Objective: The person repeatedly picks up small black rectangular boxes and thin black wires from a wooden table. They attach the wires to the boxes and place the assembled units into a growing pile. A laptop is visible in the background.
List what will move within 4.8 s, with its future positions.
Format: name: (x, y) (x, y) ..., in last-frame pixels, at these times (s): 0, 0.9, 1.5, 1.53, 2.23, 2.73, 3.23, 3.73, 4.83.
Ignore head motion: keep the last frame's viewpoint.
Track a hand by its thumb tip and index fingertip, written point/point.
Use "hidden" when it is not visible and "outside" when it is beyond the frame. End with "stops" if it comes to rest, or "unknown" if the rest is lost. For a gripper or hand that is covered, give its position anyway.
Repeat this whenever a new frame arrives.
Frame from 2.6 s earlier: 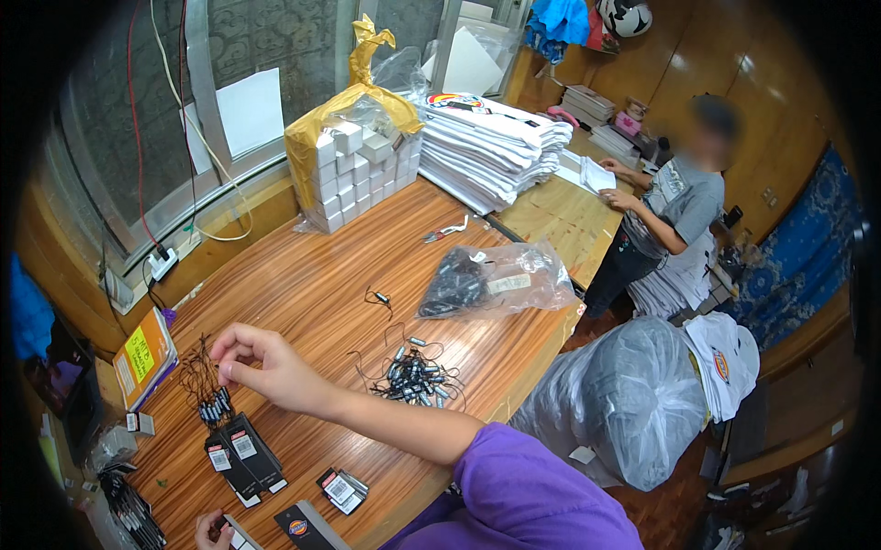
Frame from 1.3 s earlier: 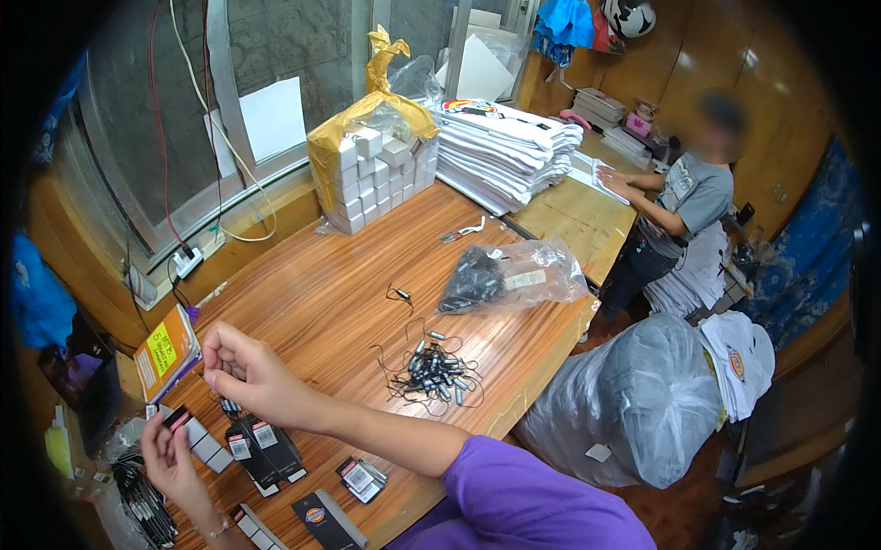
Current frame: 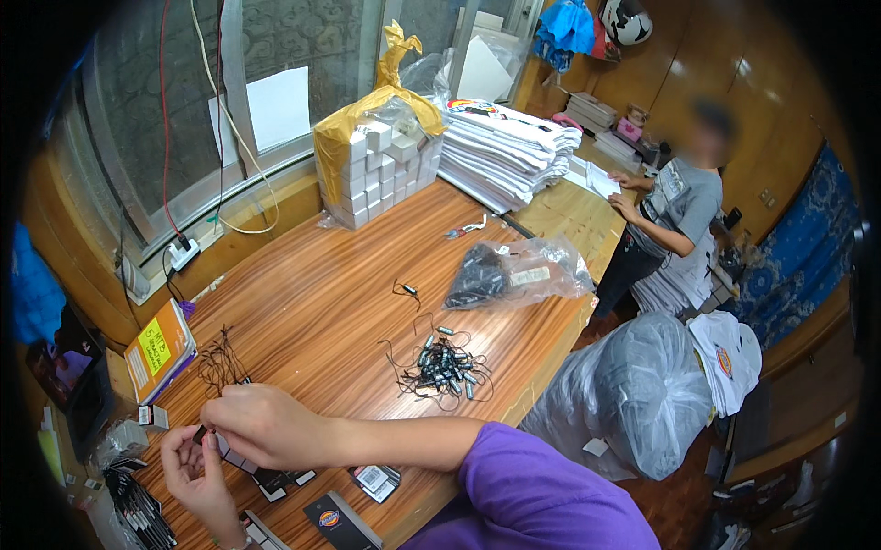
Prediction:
black hang tag with barcode label and cord: hidden (264, 463) (244, 456) (245, 459) (235, 471) (244, 440) (239, 446) (237, 466) (254, 454)
long white label tag: (231, 452) (232, 444) (260, 441) (260, 442) (179, 431) (202, 416) (295, 425) (293, 478) hidden
left hand: (208, 436)/(194, 426) (201, 431)/(185, 418) (233, 426)/(219, 412) (232, 425)/(219, 412) (226, 439)/(218, 425) (239, 441)/(236, 427) (247, 425)/(238, 411) (254, 428)/(236, 414) (233, 424)/(230, 424)
right hand: (223, 436)/(220, 424) (223, 416)/(217, 406) (236, 410)/(232, 400) (236, 410)/(231, 400) (232, 410)/(213, 397) (260, 298)/(256, 307) (253, 310)/(249, 319) (259, 312)/(251, 316) (240, 417)/(231, 398)

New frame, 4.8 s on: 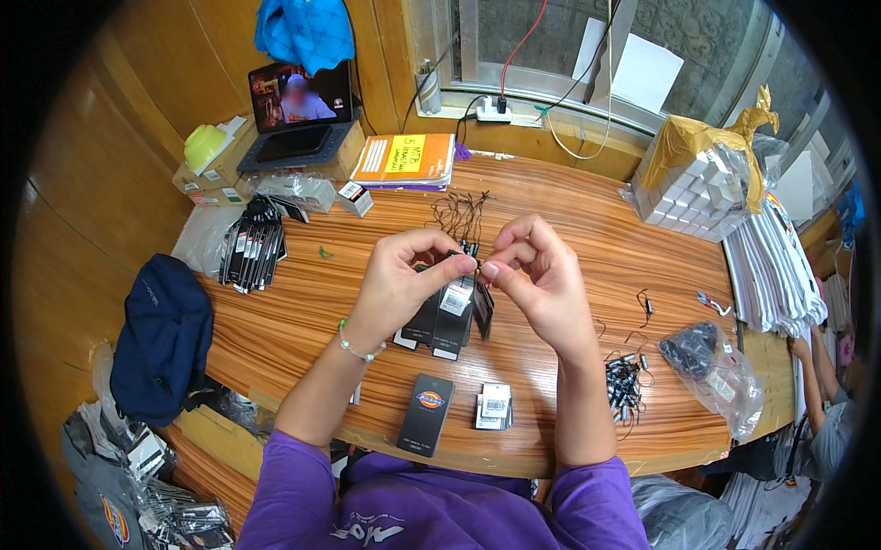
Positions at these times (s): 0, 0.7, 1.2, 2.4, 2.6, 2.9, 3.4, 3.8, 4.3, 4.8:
black hang tag with barcode label and cord: (482, 308) (463, 346) (492, 327) (445, 311) (447, 312) (453, 302) stops
long white label tag: hidden hidden (495, 374) (437, 351) stops
black logo hang tag: (425, 414) (425, 414) (425, 414) (425, 414) (425, 414) (425, 414) (425, 414) (425, 414) (422, 413) (442, 424)
small barcode tag: (494, 404) (494, 404) (494, 404) (494, 404) (494, 404) (494, 404) (494, 404) (496, 397) (470, 409) (454, 408)
left hand: (467, 268)/(461, 265) (466, 262)/(455, 259) (466, 288)/(459, 251) (426, 291)/(427, 268) (383, 313)/(381, 290) (346, 334)/(342, 311) (350, 363)/(342, 316) (417, 416)/(430, 366) (410, 409)/(409, 376) (432, 405)/(439, 375)
right hand: (485, 269)/(494, 249) (463, 279)/(460, 292) (480, 240)/(469, 248) (465, 196)/(460, 206) (471, 201)/(470, 207) (481, 192)/(485, 197) (502, 399)/(507, 378) (503, 401)/(507, 382) (473, 413)/(471, 393) (472, 418)/(481, 383)

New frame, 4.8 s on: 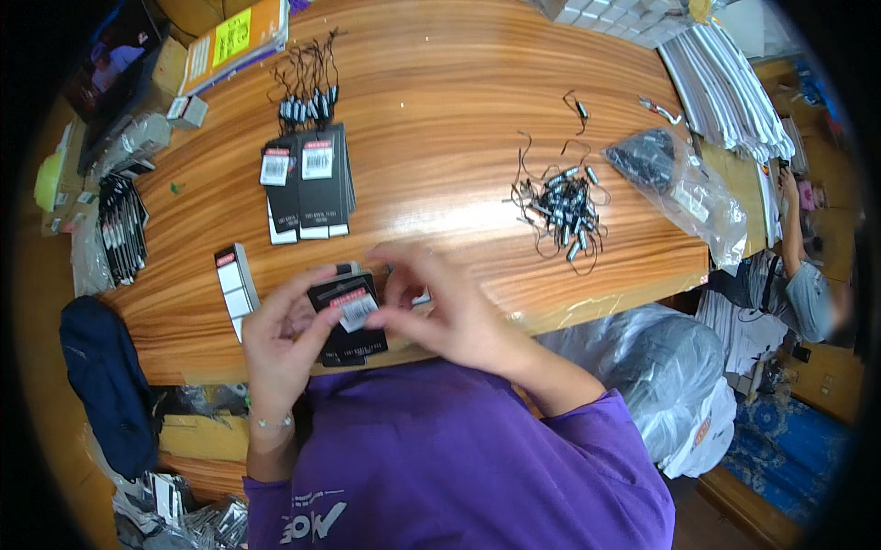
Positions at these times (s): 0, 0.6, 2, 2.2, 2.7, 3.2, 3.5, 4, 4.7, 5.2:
black logo hang tag: (351, 330) (352, 312) (406, 205) (405, 170) (401, 182) (425, 162) (405, 135) (342, 109) (362, 147) (420, 134)
small barcode tag: (355, 305) (344, 292) (425, 178) (410, 151) (407, 157) (415, 169) hidden hidden hidden hidden
black cord with plastic seal: (574, 250) (576, 252) (523, 134) (476, 125) (409, 184) (398, 205) (390, 185) (374, 147) (397, 139) (364, 134)
left hand: (332, 309)/(324, 267) (323, 296)/(319, 265) (412, 176)/(418, 155) (399, 154)/(394, 129) (400, 156)/(395, 139) (405, 181)/(410, 164) (398, 166)/(408, 148) (389, 169)/(401, 151) (392, 204)/(398, 186) (236, 270)/(223, 232)
right hand: (387, 307)/(380, 257) (582, 269)/(590, 268) (545, 141)/(553, 129) (484, 138)/(493, 131) (437, 156)/(444, 154) (439, 161)/(452, 162) (439, 156)/(442, 120) (430, 147)/(420, 127) (439, 111)/(440, 116) (455, 73)/(449, 66)

